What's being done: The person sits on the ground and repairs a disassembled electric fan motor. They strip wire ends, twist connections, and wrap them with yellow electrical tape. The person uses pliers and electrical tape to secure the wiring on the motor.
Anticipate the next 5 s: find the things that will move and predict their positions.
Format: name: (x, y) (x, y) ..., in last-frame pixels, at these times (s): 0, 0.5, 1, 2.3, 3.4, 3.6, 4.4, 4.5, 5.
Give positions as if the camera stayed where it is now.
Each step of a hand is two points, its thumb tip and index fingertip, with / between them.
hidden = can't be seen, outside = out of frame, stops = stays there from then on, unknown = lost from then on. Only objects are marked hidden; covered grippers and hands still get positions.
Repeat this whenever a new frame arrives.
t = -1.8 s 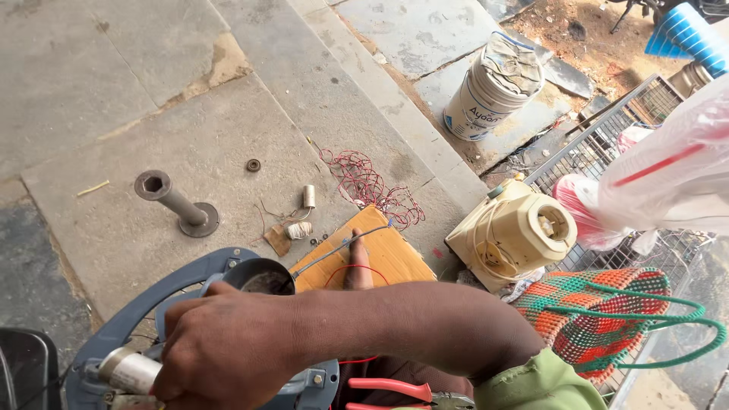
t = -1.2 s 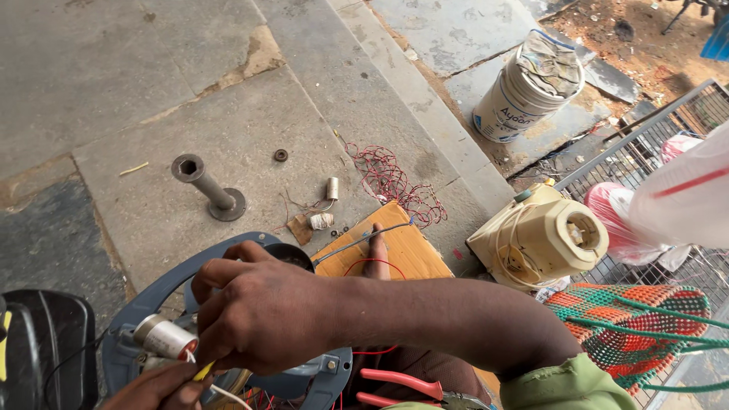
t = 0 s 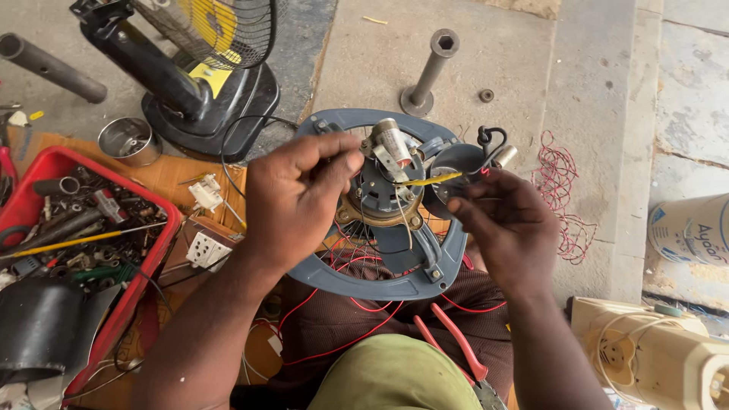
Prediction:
knotted gray power cord: (491, 139) (489, 146) hidden (450, 146) (454, 160) (456, 163) (424, 153) (420, 152) (404, 147)
left hand: (359, 156)/(360, 143) (407, 229)/(419, 220) (466, 191)/(472, 187) (346, 215)/(334, 194) (434, 228)/(435, 218) (433, 228)/(435, 215) (441, 230)/(449, 210) (442, 224)/(449, 206) (357, 193)/(364, 182)
right hand: (463, 203)/(481, 180) (500, 183)/(491, 176) (490, 197)/(484, 196) (452, 202)/(444, 197) (452, 221)/(441, 216) (452, 225)/(441, 216) (445, 234)/(437, 225) (451, 226)/(440, 219) (442, 219)/(441, 213)

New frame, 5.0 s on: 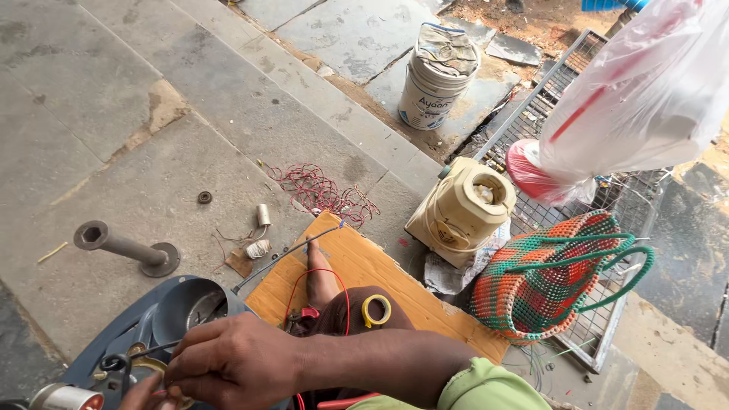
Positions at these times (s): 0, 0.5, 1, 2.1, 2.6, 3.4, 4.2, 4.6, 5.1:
knotted gray power cord: (114, 363) (127, 362) (140, 350) (137, 355) (132, 354) (123, 365) (106, 350) (110, 345) (114, 340)
left hand: (185, 381)/(186, 362) (194, 360)/(199, 341) (194, 353)/(197, 343) (174, 385)/(178, 376) (165, 388)/(163, 378) (161, 398)/(162, 384) (147, 385)/(144, 380) (148, 409)/(145, 389) (145, 372)/(139, 366)
right hand: (182, 390)/(179, 386) (192, 374)/(201, 380) (203, 382)/(211, 373) (197, 390)/(191, 371) (198, 406)/(184, 363) (201, 408)/(184, 368) (177, 392)/(160, 368) (181, 379)/(178, 373) (279, 281)/(294, 284)

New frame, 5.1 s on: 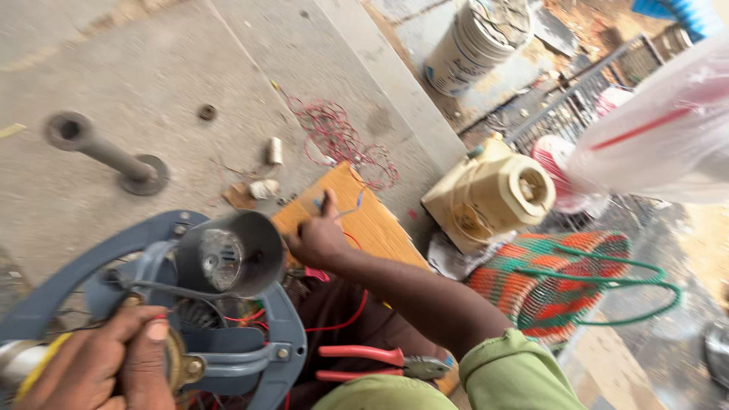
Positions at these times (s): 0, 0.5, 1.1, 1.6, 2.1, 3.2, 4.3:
gray cup-shaped motor cover: (231, 255) (231, 255) (231, 255) (231, 255) (231, 255) (231, 255) (227, 222)
small red-handled wire stripper: (312, 274) (323, 259) (338, 237) (199, 383) outside (218, 250) (281, 187)
knotted gray power cord: (117, 279) (145, 255) (150, 237) (139, 250) (131, 253) (125, 240) (126, 230)
left hand: (153, 319)/(145, 310) (164, 303)/(165, 303) (166, 279)/(159, 275) (146, 278)/(162, 274) (135, 273)/(144, 272) (125, 258)/(142, 240) (130, 257)/(143, 232)
right hand: (288, 234)/(302, 238) (309, 286)/(310, 272) (355, 240)/(347, 203) (290, 353)/(265, 327) outside/(93, 392) (236, 282)/(221, 210) (258, 238)/(263, 185)

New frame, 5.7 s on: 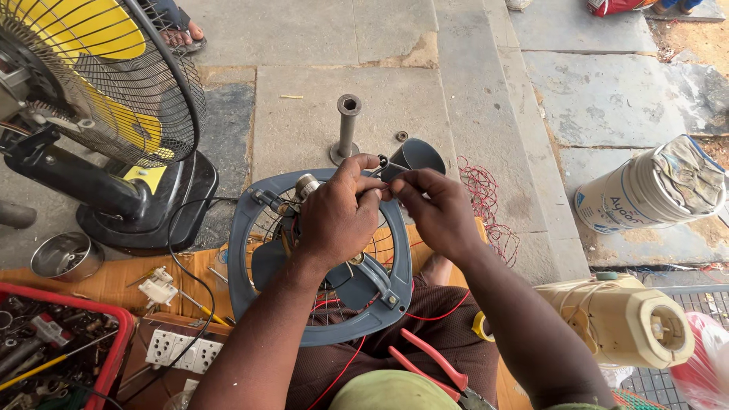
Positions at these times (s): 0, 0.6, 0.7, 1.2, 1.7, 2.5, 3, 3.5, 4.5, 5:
knotted gray power cord: (382, 162) (378, 161) (380, 161) (386, 162) (394, 166) (388, 236) (387, 235) (390, 233) (386, 245) (386, 247)
red motor lead wire: hidden hidden hidden hidden hidden (284, 242) (284, 233) (261, 229) (276, 229) (275, 235)
left hand: (374, 191)/(373, 161) (367, 192)/(369, 168) (368, 194)/(366, 170) (367, 199)/(362, 170) (368, 202)/(360, 183) (344, 268)/(344, 253) (345, 267)/(343, 255) (308, 275)/(305, 264) (357, 263)/(348, 267) (363, 258)/(356, 266)
right hand: (396, 187)/(393, 186) (395, 172)/(388, 193) (392, 182)/(389, 181) (384, 180)/(393, 193) (387, 178)/(392, 199) (379, 236)/(355, 247) (379, 235)/(357, 251) (361, 244)/(349, 252) (435, 255)/(433, 235) (400, 269)/(390, 250)

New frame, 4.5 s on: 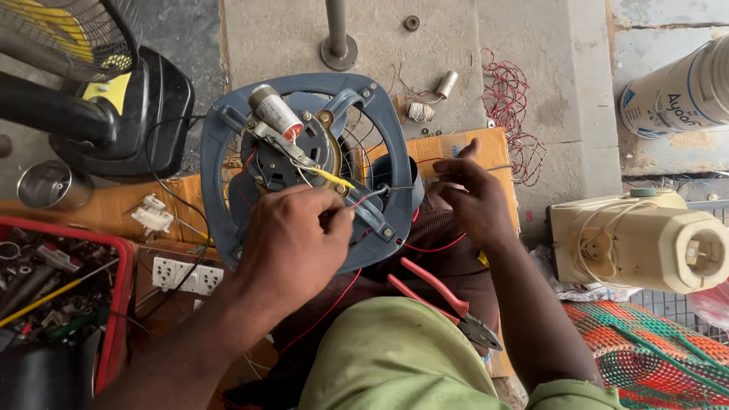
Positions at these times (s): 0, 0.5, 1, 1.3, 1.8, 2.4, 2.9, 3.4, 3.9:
yellow electrical tape roll: (484, 259) (484, 259) (484, 259) (484, 259) (484, 259) (438, 300) (306, 265) (307, 261) (299, 261)
gray cup-shaped motor cover: (399, 182) (399, 182) (481, 58) (381, 138) (385, 160) stops
knotted gray power cord: (383, 189) (383, 191) (425, 177) (345, 215) (315, 245) (325, 249) (326, 250) (336, 236) hidden
red motor lead wire: (245, 171) (245, 178) (227, 159) (214, 188) (210, 181) (211, 214) (205, 215) (213, 212) (219, 205)
left hand: (347, 210)/(337, 216) (355, 205)/(346, 214) (314, 236)/(309, 235) (254, 276)/(248, 268) (259, 305)/(257, 297) (240, 316)/(229, 305) (232, 304)/(243, 283) (262, 299)/(268, 273) (252, 301)/(264, 276)
right hand: (443, 191)/(442, 169) (403, 203)/(393, 184) (478, 132)/(483, 118) (395, 186)/(394, 165) (528, 266)/(535, 254) (450, 328)/(436, 315) (325, 280)/(308, 276) (315, 296)/(302, 277) (310, 294)/(306, 285)

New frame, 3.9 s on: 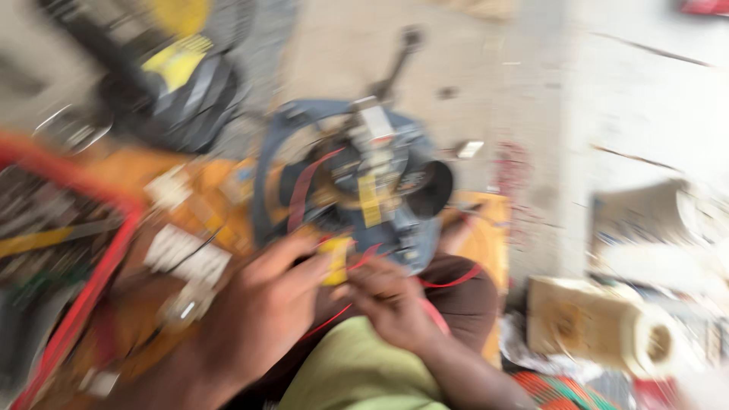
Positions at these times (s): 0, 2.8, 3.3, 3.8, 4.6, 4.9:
yellow electrical tape roll: (334, 261) (366, 268) (399, 290) (380, 290) (355, 324) (381, 302)
knotted gray power cord: hidden (368, 237) (392, 252) (399, 252) (413, 252) (409, 253)
red motor lead wire: (302, 188) (268, 196) (277, 193) (321, 196) (310, 204) (327, 204)
left hand: (308, 279)/(326, 257) (301, 257)/(288, 241) (287, 273)/(286, 250) (330, 280)/(334, 265) (343, 279)/(343, 277) (340, 303)/(347, 293)
right hand: (341, 292)/(339, 283) (356, 249)/(325, 252) (350, 298)/(351, 238) (361, 314)/(358, 254) (374, 320)/(371, 254) (401, 259)/(360, 263)

